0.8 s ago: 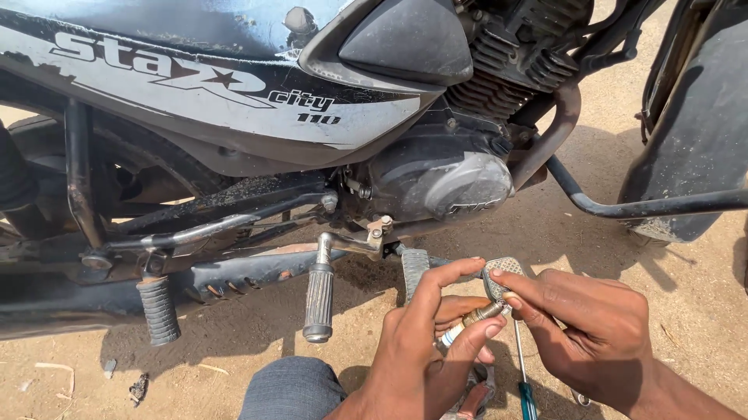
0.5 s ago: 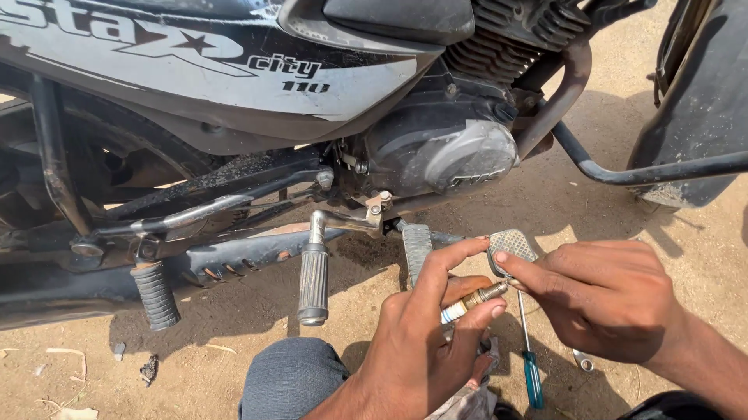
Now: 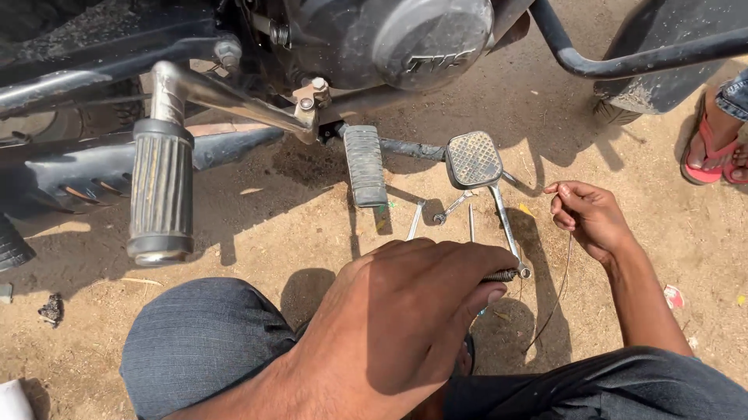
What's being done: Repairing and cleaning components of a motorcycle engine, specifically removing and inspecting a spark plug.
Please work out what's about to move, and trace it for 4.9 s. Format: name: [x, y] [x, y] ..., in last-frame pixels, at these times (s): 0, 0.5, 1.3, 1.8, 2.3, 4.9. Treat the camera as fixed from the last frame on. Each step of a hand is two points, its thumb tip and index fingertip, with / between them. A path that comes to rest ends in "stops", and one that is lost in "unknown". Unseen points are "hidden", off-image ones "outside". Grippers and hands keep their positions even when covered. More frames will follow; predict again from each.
spark plug: [499, 275] [450, 269] [370, 276] [438, 309] [425, 291] [555, 387]
dirty grey cloth rag: [438, 331] [430, 324] [496, 327] [448, 306] [462, 293] [516, 280]
thin metal wire: [563, 283] [557, 258] stops
left hand: [496, 292]/[504, 261] [455, 288]/[459, 266] [345, 292]/[355, 278] [449, 318]/[449, 263] [454, 282]/[452, 264] [517, 373]/[523, 331]
right hand: [566, 185]/[552, 189] [427, 304]/[420, 295] [494, 271]/[500, 269] [514, 259]/[501, 251] [470, 319]/[465, 274] [496, 246]/[473, 238]

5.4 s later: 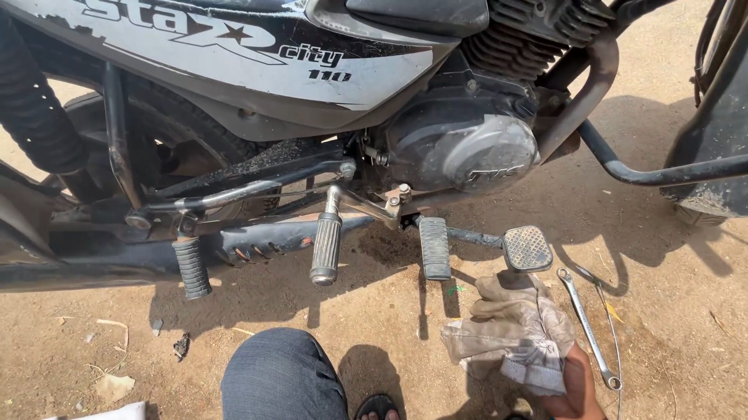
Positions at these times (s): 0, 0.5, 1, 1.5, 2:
spark plug: [511, 389] [486, 367] [465, 350] [479, 357] [462, 344]
dirty grey cloth rag: [514, 333] [534, 343] [497, 322] [512, 328] [476, 310]
right hand: [555, 333]/[529, 321] outside/[543, 411] [517, 351]/[507, 332] [529, 329]/[520, 309] [484, 369]/[471, 347]

